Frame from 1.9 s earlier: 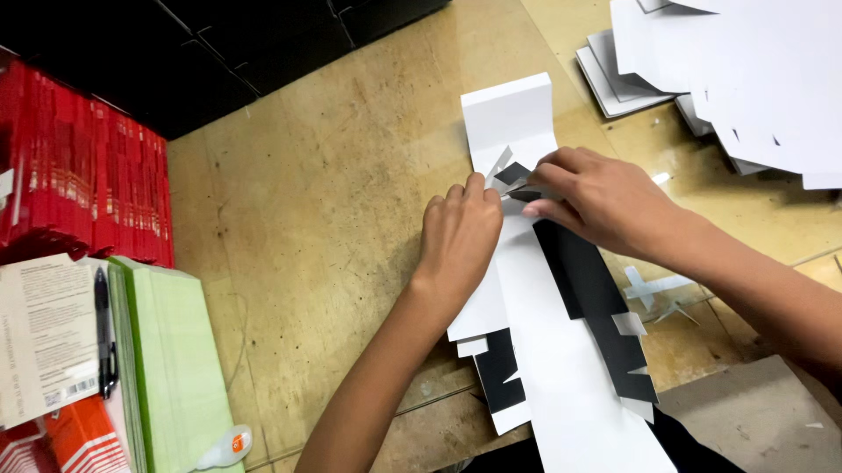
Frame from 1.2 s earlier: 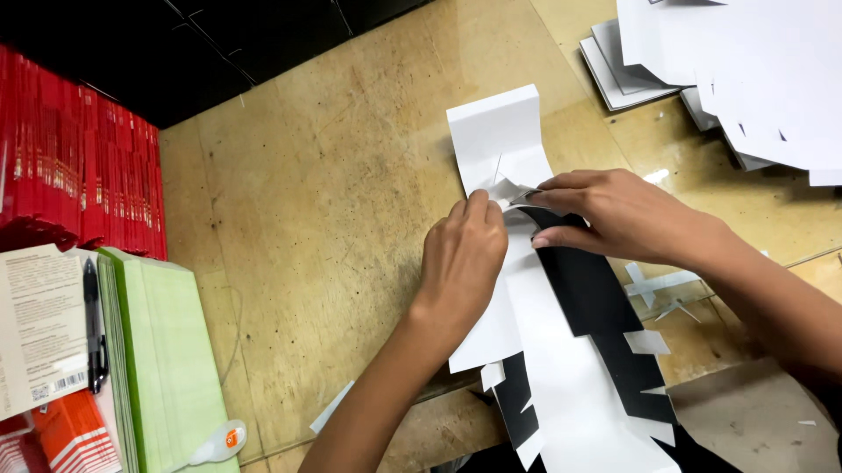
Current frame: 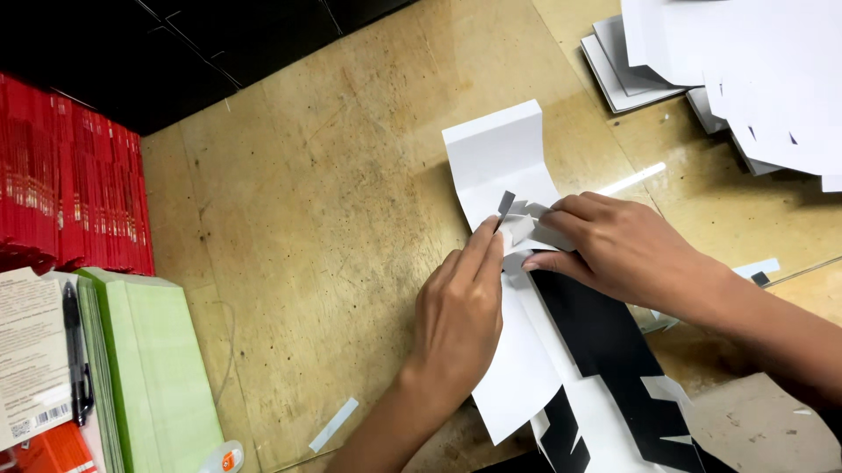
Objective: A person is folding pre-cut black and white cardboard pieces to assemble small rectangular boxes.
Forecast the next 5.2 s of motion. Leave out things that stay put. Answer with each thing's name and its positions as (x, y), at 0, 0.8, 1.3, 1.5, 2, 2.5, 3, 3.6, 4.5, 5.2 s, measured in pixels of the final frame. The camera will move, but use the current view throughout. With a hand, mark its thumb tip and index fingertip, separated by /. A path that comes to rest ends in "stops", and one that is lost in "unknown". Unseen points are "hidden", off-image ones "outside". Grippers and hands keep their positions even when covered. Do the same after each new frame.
black and white cardboard box blank: (550, 339) (543, 342) (545, 341) (549, 339) (554, 335) (560, 337) (561, 339) (556, 336) (551, 334) (542, 359)
left hand: (483, 272)/(501, 231) (471, 276)/(490, 238) (505, 267)/(496, 240) (497, 269)/(501, 238) (500, 278)/(503, 234) (502, 280)/(514, 236) (503, 292)/(516, 244) (497, 277)/(521, 241) (523, 255)/(528, 232) (522, 250)/(511, 256)
right hand: (531, 266)/(550, 233) (538, 271)/(527, 218) (537, 259)/(530, 239) (538, 263)/(538, 249) (549, 265)/(530, 236) (540, 270)/(535, 231) (538, 277)/(528, 238) (531, 274)/(521, 247) (533, 238)/(533, 224) (583, 261)/(540, 242)

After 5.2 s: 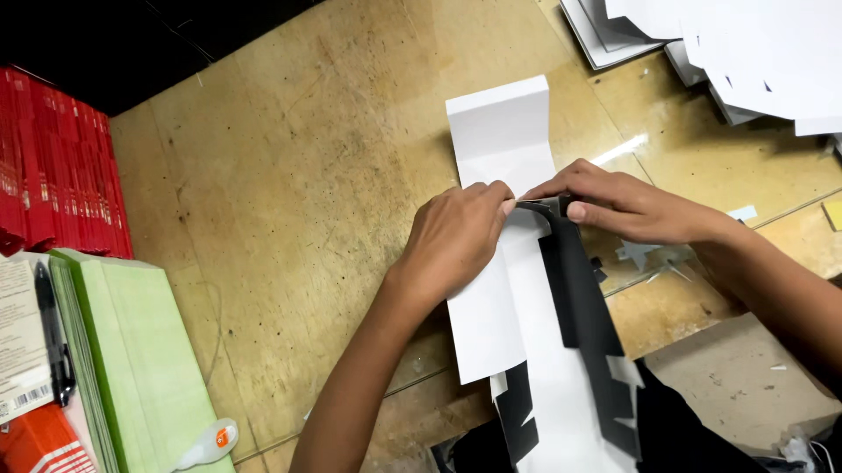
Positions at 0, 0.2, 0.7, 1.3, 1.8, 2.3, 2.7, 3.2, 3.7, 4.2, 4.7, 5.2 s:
black and white cardboard box blank: (534, 311) (527, 324) (517, 366) (463, 273) (473, 294) (476, 294) (478, 296) (486, 310) (486, 310) (489, 311) (486, 313) (490, 319)
left hand: (510, 204)/(499, 212) (515, 209)/(506, 219) (523, 279)/(498, 296) (410, 161)/(410, 185) (418, 194)/(423, 230) (433, 198)/(423, 228) (428, 205)/(417, 215) (416, 257)/(408, 225) (406, 241)/(424, 223) (414, 237)/(432, 228) (413, 232)/(388, 211) (395, 242)/(416, 222)
right hand: (571, 211)/(527, 197) (565, 211)/(525, 196) (563, 265)/(536, 281) (437, 125)/(449, 151) (446, 154)/(458, 190) (446, 163)/(462, 84) (455, 161)/(465, 167) (459, 191)/(466, 184) (480, 199)/(472, 185) (481, 201)/(477, 191) (482, 200)/(482, 182) (512, 206)/(492, 220)

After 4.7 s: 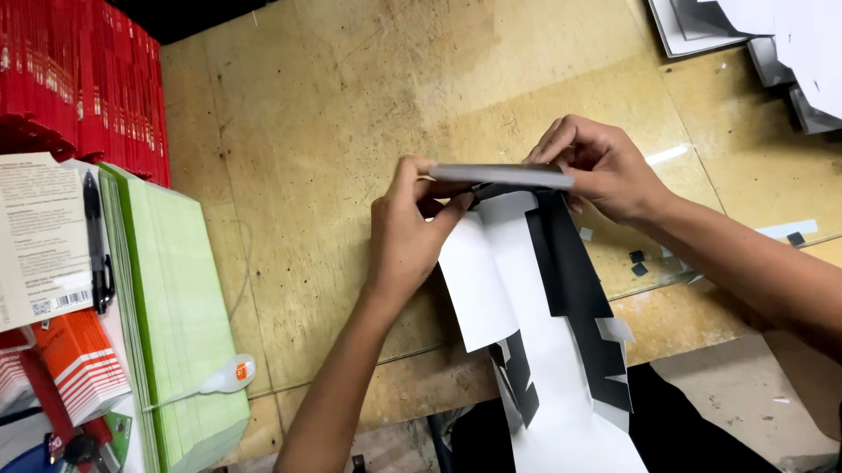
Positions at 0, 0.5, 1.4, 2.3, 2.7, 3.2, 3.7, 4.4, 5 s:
black and white cardboard box blank: (526, 292) (531, 297) (584, 304) (598, 271) (578, 226) (575, 217) (570, 216) (571, 220) (566, 215)
left hand: (465, 199)/(443, 174) (445, 206)/(469, 189) (471, 243)/(483, 206) (488, 262)/(451, 254) (482, 227)/(476, 141) (478, 218)/(476, 154) (473, 218)/(479, 155) (472, 219)/(476, 159) (474, 219)/(472, 158)
right hand: (539, 177)/(542, 159) (574, 185)/(548, 198) (558, 216)/(528, 198) (512, 173)/(501, 175) (536, 158)/(486, 131) (582, 152)/(523, 151) (588, 176)/(554, 173) (604, 186)/(572, 181) (597, 196)/(557, 180)

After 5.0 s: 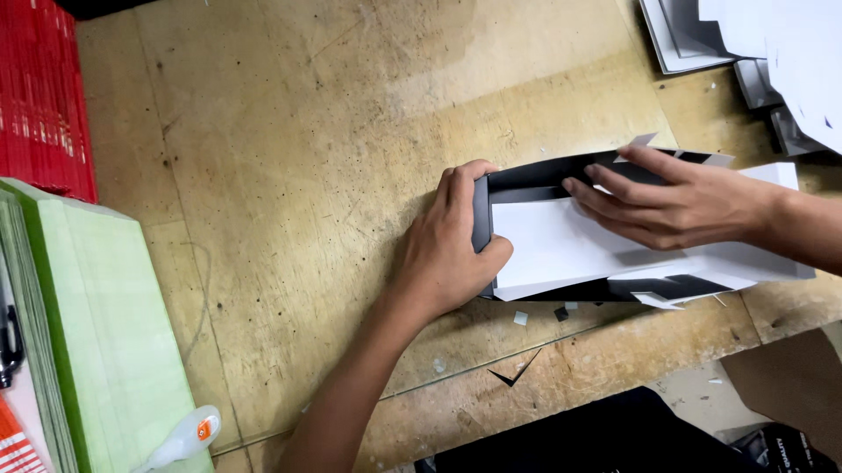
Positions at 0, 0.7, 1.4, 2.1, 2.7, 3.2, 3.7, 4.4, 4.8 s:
black and white cardboard box blank: (592, 236) (591, 230) (594, 231) (598, 234) (594, 225) (555, 195) (500, 196) (493, 188) (490, 187)
left hand: (495, 241)/(491, 173) (492, 236)/(482, 170) (492, 237)/(482, 172) (504, 237)/(475, 183) (493, 231)/(482, 161) (438, 200)/(422, 209) (442, 144)/(427, 112) (430, 152)/(403, 74) (434, 156)/(387, 83)
right hand: (618, 214)/(575, 196) (490, 186)/(453, 161) (491, 189)/(449, 134) (474, 177)/(425, 156) (497, 210)/(517, 183) (659, 153)/(634, 121) (549, 138)/(551, 84) (542, 135)/(553, 55) (537, 139)/(553, 44)

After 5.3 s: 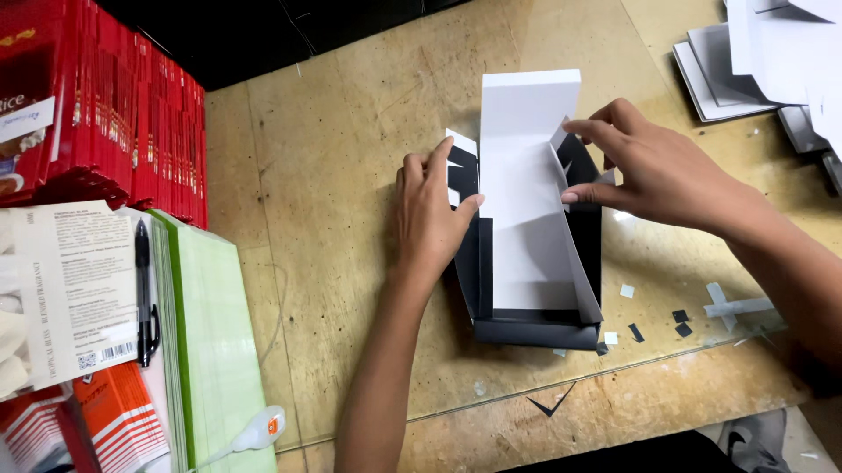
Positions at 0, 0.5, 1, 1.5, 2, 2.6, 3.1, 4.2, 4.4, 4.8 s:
black and white cardboard box blank: (529, 236) (530, 250) (551, 245) (555, 253) (560, 258) (572, 264) (572, 281) (576, 282) (580, 282) (591, 284)
left hand: (477, 200)/(447, 138) (490, 201)/(474, 140) (493, 188)/(497, 180) (506, 202)/(520, 200) (520, 208)/(510, 152) (511, 193)/(508, 214) (496, 201)/(477, 221) (530, 190)/(528, 207) (524, 190)/(529, 211) (541, 211)/(535, 209)
right hand: (570, 201)/(567, 124) (584, 213)/(551, 167) (581, 186)/(550, 140) (579, 176)/(560, 160) (566, 201)/(533, 180) (587, 201)/(558, 205) (571, 226)/(549, 214) (565, 210)/(550, 220) (557, 210)/(559, 203) (557, 234)/(552, 205)

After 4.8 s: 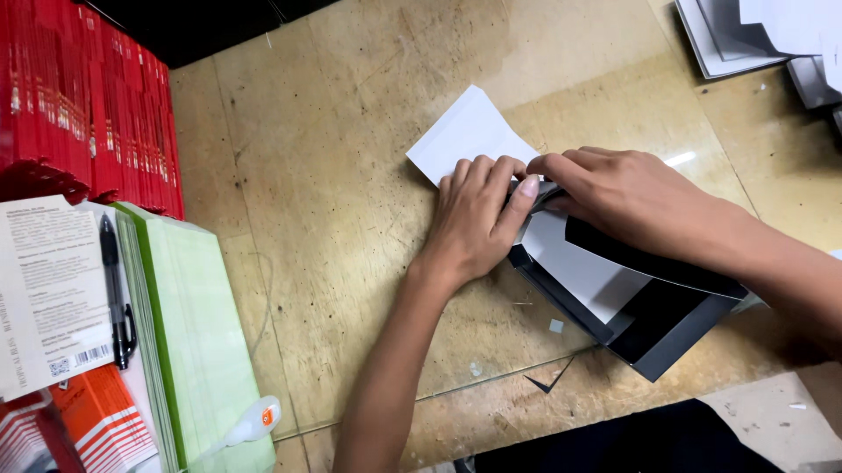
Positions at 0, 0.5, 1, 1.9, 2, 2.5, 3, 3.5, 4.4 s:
black and white cardboard box blank: (585, 260) (584, 263) (594, 272) (633, 264) (632, 260) (629, 258) (633, 250) (614, 273) (563, 242)
left hand: (531, 185)/(524, 182) (531, 209)/(512, 220) (538, 231)/(518, 226) (540, 206)/(541, 212) (544, 211)/(537, 224) (541, 209)/(537, 220) (542, 194)/(543, 206) (549, 202)/(540, 187) (519, 175)/(523, 155)
right hand: (549, 208)/(542, 177) (557, 199)/(555, 190) (581, 220)/(564, 212) (595, 193)/(547, 178) (603, 192)/(552, 182) (604, 190)/(575, 189) (599, 180)/(565, 176) (584, 185)/(563, 181) (567, 158)/(536, 137)

